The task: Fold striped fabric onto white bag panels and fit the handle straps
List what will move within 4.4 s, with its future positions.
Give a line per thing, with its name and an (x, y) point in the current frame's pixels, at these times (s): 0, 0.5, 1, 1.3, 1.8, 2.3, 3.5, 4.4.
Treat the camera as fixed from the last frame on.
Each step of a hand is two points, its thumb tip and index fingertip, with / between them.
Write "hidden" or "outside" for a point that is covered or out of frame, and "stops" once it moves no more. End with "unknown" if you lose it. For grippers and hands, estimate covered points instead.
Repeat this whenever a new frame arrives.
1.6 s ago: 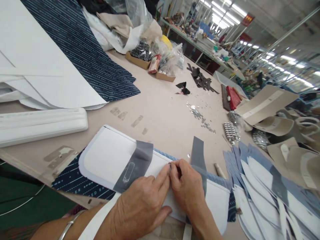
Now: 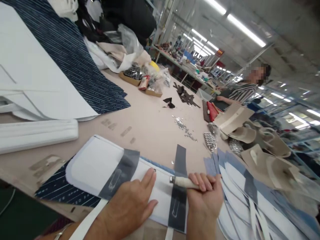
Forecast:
white bag panel with striped fabric and handle: (142, 183) (142, 179) stops
cream-handled hand tool: (189, 183) (172, 174) (172, 173) (171, 173) (163, 168) (160, 166) (136, 156) (147, 160)
left hand: (150, 197)/(156, 176) (154, 201)/(157, 177) (154, 199)/(156, 178) (153, 200)/(156, 178) (152, 198)/(156, 178) (153, 197)/(157, 177) (148, 201)/(151, 199) (150, 198)/(152, 192)
right hand: (219, 174)/(215, 185) (194, 163)/(191, 172) (194, 162)/(192, 173) (193, 161)/(191, 171) (191, 158)/(183, 170) (187, 156)/(179, 170) (133, 149)/(136, 164) (162, 143)/(163, 162)

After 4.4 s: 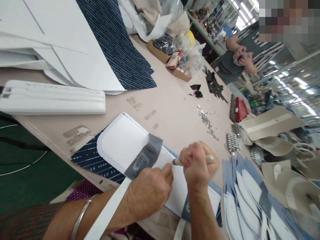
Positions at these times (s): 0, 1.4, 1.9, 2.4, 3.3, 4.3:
white bag panel with striped fabric and handle: (160, 167) (207, 176) (245, 195) (278, 212) stops
cream-handled hand tool: (191, 161) outside hidden hidden (212, 147) (212, 147)
small silver snap fastener: hidden hidden hidden (169, 211) (136, 166) hidden

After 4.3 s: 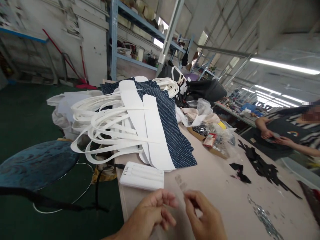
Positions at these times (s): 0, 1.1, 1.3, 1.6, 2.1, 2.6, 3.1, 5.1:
white bag panel with striped fabric and handle: (161, 132) (202, 204) outside outside outside outside outside hidden
left hand: (166, 221)/(175, 202) (213, 234)/(204, 211) unknown

